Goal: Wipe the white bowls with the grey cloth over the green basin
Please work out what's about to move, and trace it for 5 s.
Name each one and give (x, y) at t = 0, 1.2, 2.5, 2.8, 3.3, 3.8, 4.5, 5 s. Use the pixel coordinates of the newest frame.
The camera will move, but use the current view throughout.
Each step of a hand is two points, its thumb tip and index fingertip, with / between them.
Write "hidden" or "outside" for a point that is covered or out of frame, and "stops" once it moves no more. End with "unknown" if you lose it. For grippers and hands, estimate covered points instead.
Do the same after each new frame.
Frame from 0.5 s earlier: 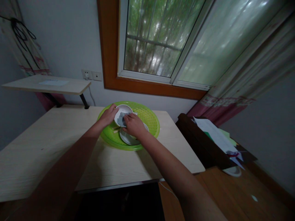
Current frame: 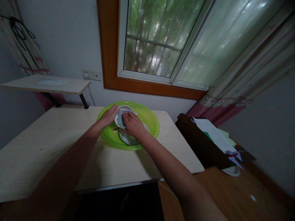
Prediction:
grey cloth: (122, 117) (122, 119) (118, 121) (118, 121) (116, 121) (116, 120) (123, 116) (135, 112)
left hand: (119, 109)/(119, 112) (117, 108)/(117, 110) (115, 107)/(116, 108) (115, 107)/(116, 108) (115, 107)/(116, 108) (115, 107)/(116, 108) (118, 106)/(121, 102) (126, 120)/(124, 104)
right hand: (123, 128)/(123, 115) (124, 126)/(125, 120) (120, 126)/(118, 117) (118, 125)/(119, 120) (119, 125)/(114, 121) (119, 127)/(115, 124) (128, 120)/(122, 117) (136, 113)/(134, 109)

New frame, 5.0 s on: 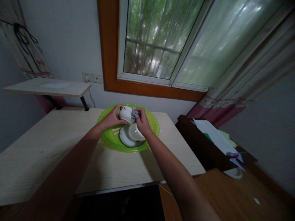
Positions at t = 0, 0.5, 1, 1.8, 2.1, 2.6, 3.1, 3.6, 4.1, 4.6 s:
white bowl with red pattern: (126, 114) (126, 116) (122, 114) (120, 113) (122, 111) (122, 112) (122, 111) (125, 111) (125, 114) (121, 112)
grey cloth: (135, 114) (135, 111) (124, 108) (126, 107) (132, 112) (128, 108) (130, 109) (136, 113) (130, 111) (127, 106)
left hand: (127, 122)/(124, 106) (127, 123)/(121, 113) (124, 121)/(119, 112) (124, 119)/(117, 111) (124, 117)/(116, 109) (125, 119)/(117, 111) (125, 117)/(115, 109) (124, 117)/(117, 108) (125, 122)/(123, 110) (123, 119)/(118, 110)
right hand: (136, 115)/(135, 112) (137, 112)/(136, 109) (125, 121)/(119, 115) (125, 120)/(122, 110) (132, 113)/(132, 106) (126, 120)/(126, 107) (127, 118)/(130, 105) (127, 118)/(135, 105) (129, 119)/(130, 105) (126, 121)/(122, 110)

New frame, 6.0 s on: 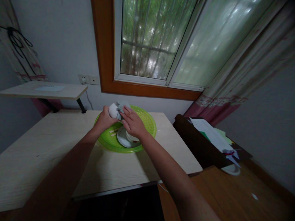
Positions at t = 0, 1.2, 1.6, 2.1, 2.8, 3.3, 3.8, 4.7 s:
white bowl with red pattern: (116, 112) (122, 112) (122, 113) (119, 115) (121, 112) (123, 114) (120, 115) (120, 113)
grey cloth: (122, 108) (134, 114) (131, 113) (123, 110) (132, 113) (131, 113) (122, 109) (126, 110)
left hand: (118, 118)/(111, 110) (122, 120)/(113, 112) (122, 121)/(117, 108) (120, 122)/(116, 112) (121, 120)/(113, 111) (122, 122)/(118, 110) (120, 123)/(117, 113) (121, 121)/(116, 112)
right hand: (123, 122)/(118, 112) (125, 117)/(131, 104) (124, 119)/(130, 105) (123, 123)/(120, 111) (123, 120)/(132, 104) (125, 120)/(130, 106) (121, 125)/(116, 115) (127, 118)/(125, 107)

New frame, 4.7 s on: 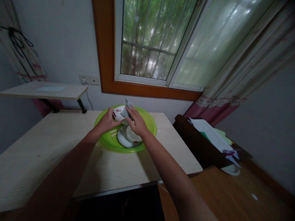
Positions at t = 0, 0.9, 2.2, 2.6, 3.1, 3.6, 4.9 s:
white bowl with red pattern: (121, 114) (122, 113) (121, 113) (119, 112) (117, 108) (121, 111) (122, 115)
grey cloth: (126, 110) (134, 114) (128, 111) (125, 111) (125, 111) (133, 113) (128, 113)
left hand: (122, 121)/(116, 112) (122, 121)/(115, 111) (122, 121)/(115, 112) (121, 119)/(113, 111) (119, 116)/(110, 109) (122, 119)/(113, 111) (123, 123)/(118, 114)
right hand: (127, 118)/(126, 107) (125, 120)/(132, 106) (131, 114)/(127, 106) (129, 118)/(125, 108) (129, 119)/(126, 107) (124, 120)/(132, 105) (129, 120)/(128, 105)

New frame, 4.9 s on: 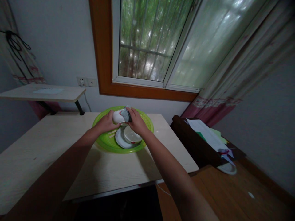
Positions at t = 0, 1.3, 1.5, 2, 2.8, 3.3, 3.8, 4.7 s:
grey cloth: (125, 114) (128, 113) (126, 112) (122, 113) (122, 112) (129, 119) (124, 114) (133, 116)
right hand: (127, 121)/(126, 107) (130, 117)/(128, 109) (127, 120)/(126, 109) (126, 122)/(120, 114) (125, 123)/(119, 118) (130, 119)/(129, 113) (127, 121)/(124, 111) (124, 123)/(130, 109)

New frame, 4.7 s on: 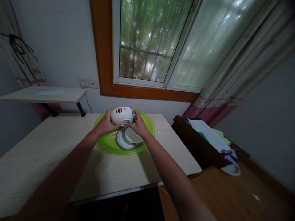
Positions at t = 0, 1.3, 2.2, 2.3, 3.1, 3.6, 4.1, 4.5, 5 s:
white bowl with red pattern: (122, 115) (120, 115) (122, 116) (123, 116) (119, 115) (118, 114) (116, 111) (116, 112) (118, 116)
grey cloth: (134, 117) (128, 114) (134, 116) (133, 116) (127, 114) (128, 113) (122, 111) (124, 112) (126, 116)
left hand: (121, 125)/(114, 116) (121, 123)/(114, 115) (121, 124)/(115, 112) (121, 124)/(115, 112) (121, 123)/(114, 114) (121, 122)/(113, 113) (118, 118)/(110, 112) (119, 119)/(110, 112) (121, 123)/(114, 114)
right hand: (125, 124)/(132, 109) (130, 119)/(128, 109) (128, 123)/(133, 110) (128, 123)/(132, 110) (131, 123)/(126, 110) (131, 122)/(127, 109) (128, 125)/(120, 114) (129, 124)/(122, 113) (127, 125)/(125, 109)

